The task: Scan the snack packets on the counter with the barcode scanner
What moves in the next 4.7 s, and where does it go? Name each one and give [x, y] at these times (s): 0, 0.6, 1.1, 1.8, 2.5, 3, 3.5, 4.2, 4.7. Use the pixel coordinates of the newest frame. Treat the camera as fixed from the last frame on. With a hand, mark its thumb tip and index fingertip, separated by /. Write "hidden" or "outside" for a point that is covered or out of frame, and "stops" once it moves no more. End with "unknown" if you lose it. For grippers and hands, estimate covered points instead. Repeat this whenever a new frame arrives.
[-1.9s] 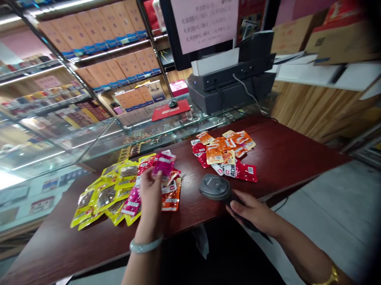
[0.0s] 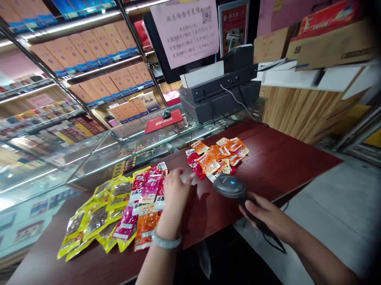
gray barcode scanner: [231, 188] [232, 182] [222, 184] [246, 181] [226, 174] [226, 170] [218, 166] [205, 174] [218, 171]
red and white snack packet: [197, 187] [186, 188] stops
orange snack packet: [209, 164] [204, 165] [186, 167] [167, 164] stops
orange snack packet: hidden [218, 166] [218, 166] [218, 166] [200, 169] [166, 180] [154, 182] stops
red and white snack packet: [193, 158] [193, 158] [193, 158] [193, 158] [193, 158] [193, 158] [193, 157] [183, 167] [157, 171]
left hand: [192, 174]/[184, 172] [200, 166]/[198, 170] [180, 172]/[177, 176] [216, 173]/[212, 160] [196, 169]/[200, 176] [161, 173]/[156, 169] [193, 157]/[187, 162] [175, 163]/[176, 169] [177, 165]/[170, 164]
right hand: [243, 201]/[241, 209] [245, 196]/[246, 206] [235, 199]/[231, 204] [259, 195]/[250, 195] [236, 188]/[236, 197] [236, 182]/[235, 189] [227, 176]/[230, 185] [215, 183]/[218, 192] [229, 182]/[227, 189]

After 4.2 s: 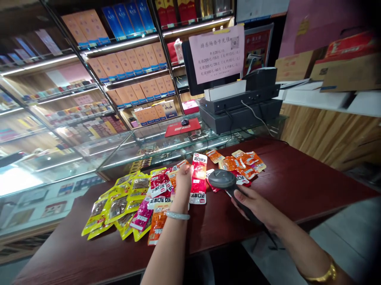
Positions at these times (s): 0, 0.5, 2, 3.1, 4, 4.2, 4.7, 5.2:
gray barcode scanner: [223, 180] [236, 180] [236, 188] [237, 178] [222, 145] [220, 157] [222, 157] [230, 150]
red and white snack packet: [199, 172] [175, 171] [178, 167] stops
red and white snack packet: [211, 179] [211, 179] [207, 169] hidden hidden hidden hidden hidden
orange snack packet: [215, 156] [215, 156] [215, 156] [217, 155] [202, 162] [200, 164] [201, 167] hidden
left hand: [193, 167]/[192, 173] [194, 169]/[187, 167] [207, 171]/[199, 164] [213, 157]/[218, 151] [202, 164]/[199, 163] [200, 167]/[197, 165] [200, 169]/[195, 166] [212, 172]/[209, 163]
right hand: [233, 190]/[234, 200] [246, 192]/[243, 200] [245, 200]/[247, 209] [246, 187]/[242, 193] [228, 151]/[229, 155] [227, 165]/[221, 162] [229, 164]/[224, 162] [238, 156]/[241, 159]

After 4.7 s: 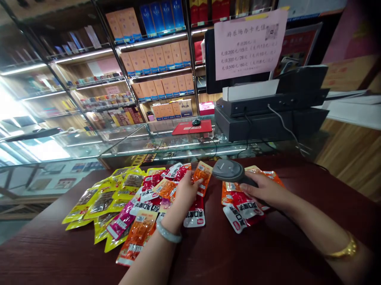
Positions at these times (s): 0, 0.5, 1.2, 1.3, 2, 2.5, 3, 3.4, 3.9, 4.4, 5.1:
gray barcode scanner: [229, 171] [243, 165] [242, 165] [240, 166] [230, 179] [234, 174] [231, 179] [233, 176] [236, 173] [232, 176] [255, 179]
orange snack packet: [231, 188] [231, 188] [230, 183] [222, 183] [201, 170] [186, 176] hidden hidden hidden hidden hidden
orange snack packet: hidden hidden [225, 199] [225, 199] [225, 199] [221, 189] [210, 182] [196, 179] [189, 182] hidden hidden
red and white snack packet: hidden hidden hidden hidden [240, 200] [240, 200] [240, 200] [240, 200] [241, 197] [210, 181] [193, 178]
left hand: [200, 179]/[196, 174] [214, 186]/[212, 175] [220, 180]/[217, 180] [215, 177]/[213, 180] [191, 169]/[192, 174] [218, 184]/[214, 181] [197, 173]/[197, 178] [183, 168]/[183, 167] [229, 191]/[225, 192] [199, 174]/[201, 177] [242, 205]/[225, 201]
right hand: [237, 184]/[231, 179] [252, 176]/[256, 180] [252, 176]/[256, 180] [250, 179]/[253, 181] [244, 193]/[233, 184] [247, 186]/[241, 184] [244, 191]/[234, 184] [246, 188]/[237, 183] [249, 185]/[251, 188] [245, 189]/[236, 184] [272, 197]/[268, 198]

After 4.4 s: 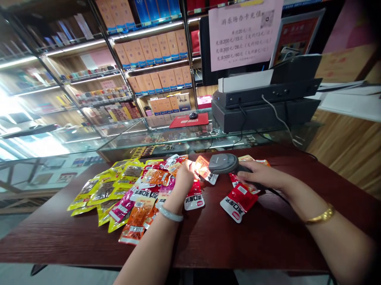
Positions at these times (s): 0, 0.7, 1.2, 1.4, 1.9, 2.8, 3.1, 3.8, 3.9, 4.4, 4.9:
gray barcode scanner: [224, 164] [244, 165] [280, 217] [283, 219] [265, 220] [289, 222] [293, 221] [276, 223] [275, 222] [274, 221] [279, 213]
red and white snack packet: [205, 169] [189, 167] stops
red and white snack packet: [238, 203] [238, 203] [244, 211] [242, 210] [228, 202] [197, 197] stops
orange snack packet: hidden hidden [249, 178] [249, 178] [249, 178] [254, 175] [249, 186] [241, 202] [240, 201] [186, 186] [187, 183]
left hand: [195, 164]/[197, 167] [234, 190]/[219, 187] [247, 206]/[226, 192] [250, 214]/[224, 195] [227, 214]/[216, 197] [261, 190]/[255, 174] [257, 213]/[256, 208] [234, 202]/[225, 193] [231, 202]/[224, 191] [231, 179]/[216, 176] [243, 182]/[229, 174]
right hand: [235, 174]/[229, 171] [257, 178]/[255, 181] [290, 244]/[290, 254] [292, 249]/[291, 257] [272, 250]/[278, 267] [300, 255]/[285, 236] [304, 252]/[291, 237] [287, 252]/[277, 244] [286, 251]/[278, 246] [285, 248]/[275, 240] [289, 240]/[287, 246]

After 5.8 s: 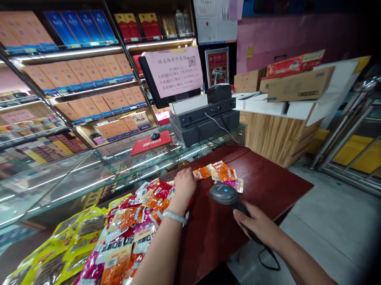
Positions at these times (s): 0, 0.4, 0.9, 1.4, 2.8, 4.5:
gray barcode scanner: [225, 195] [226, 191] [219, 190] [240, 201] [246, 204] [251, 200]
red and white snack packet: [186, 207] hidden hidden hidden [175, 222] [175, 222]
orange snack packet: [203, 172] [203, 172] [196, 185] [168, 202] [168, 202] hidden
magenta snack packet: [235, 184] [235, 184] [235, 184] [235, 184] [236, 183] [183, 203]
left hand: [196, 177]/[191, 170] [202, 182]/[193, 171] [196, 197]/[186, 185] [214, 178]/[205, 173] [223, 180]/[218, 172] [220, 171]/[222, 166]
right hand: [232, 209]/[236, 217] [232, 205]/[235, 212] [225, 205]/[228, 213] [248, 218]/[244, 214] [257, 222]/[250, 217] [262, 218]/[254, 210]

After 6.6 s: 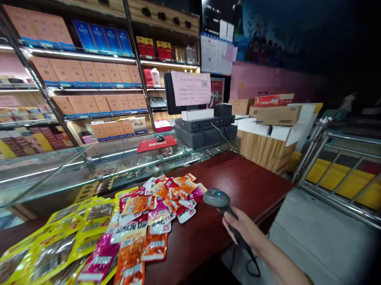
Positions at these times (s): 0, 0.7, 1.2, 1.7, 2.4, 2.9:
gray barcode scanner: [217, 199] [220, 200] [219, 199] [238, 169] [223, 180] [222, 180]
orange snack packet: [186, 184] [186, 184] [186, 184] [186, 184] [200, 177] [202, 178]
right hand: [225, 212]/[223, 216] [226, 214]/[222, 215] [225, 212]/[225, 218] [242, 181]/[244, 189] [226, 192]/[226, 200] [225, 193]/[225, 201]

